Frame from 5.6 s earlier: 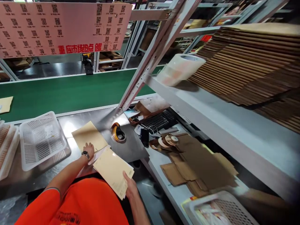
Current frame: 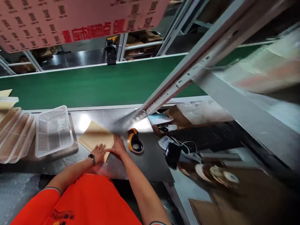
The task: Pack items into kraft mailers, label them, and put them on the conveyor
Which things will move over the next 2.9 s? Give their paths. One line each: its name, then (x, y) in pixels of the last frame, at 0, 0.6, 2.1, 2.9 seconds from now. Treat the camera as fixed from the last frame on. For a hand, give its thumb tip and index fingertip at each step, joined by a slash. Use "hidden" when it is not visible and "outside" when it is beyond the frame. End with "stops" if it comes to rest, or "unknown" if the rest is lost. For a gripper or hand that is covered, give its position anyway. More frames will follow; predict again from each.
small kraft mailer: (96, 139) (102, 143) (89, 141) (89, 141)
white shipping label: (61, 123) (61, 123) (84, 151) (104, 152)
right hand: (108, 150)/(114, 136) (97, 160)/(103, 148) (85, 150)/(89, 151) (112, 172)/(111, 167)

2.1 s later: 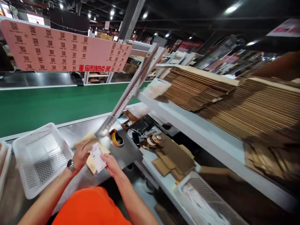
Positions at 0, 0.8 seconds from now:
white shipping label: (98, 157) (115, 149)
left hand: (89, 153)/(92, 149) (121, 157)/(118, 159)
right hand: (99, 155)/(98, 158) (127, 159)/(121, 159)

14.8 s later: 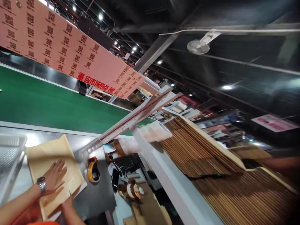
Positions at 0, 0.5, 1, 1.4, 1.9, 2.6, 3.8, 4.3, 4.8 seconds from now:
large kraft mailer: (54, 172) (54, 162) (50, 160) (50, 161) (50, 164) (51, 164) hidden (48, 163) (48, 166)
left hand: (61, 180)/(67, 169) (62, 178)/(69, 167) (63, 169)/(65, 158) (60, 175)/(65, 166) (53, 186)/(60, 178) (52, 191)/(60, 182) unknown

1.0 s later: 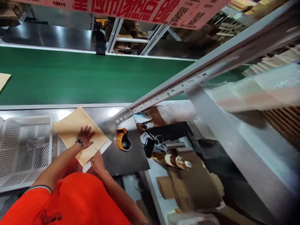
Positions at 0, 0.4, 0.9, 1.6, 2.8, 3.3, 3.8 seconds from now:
left hand: (94, 141)/(94, 132) (93, 145)/(95, 138) (89, 153)/(93, 147) (89, 156)/(94, 150) unknown
right hand: (90, 157)/(89, 150) (89, 169)/(89, 161) (79, 176)/(78, 174) (78, 175)/(75, 173) unknown

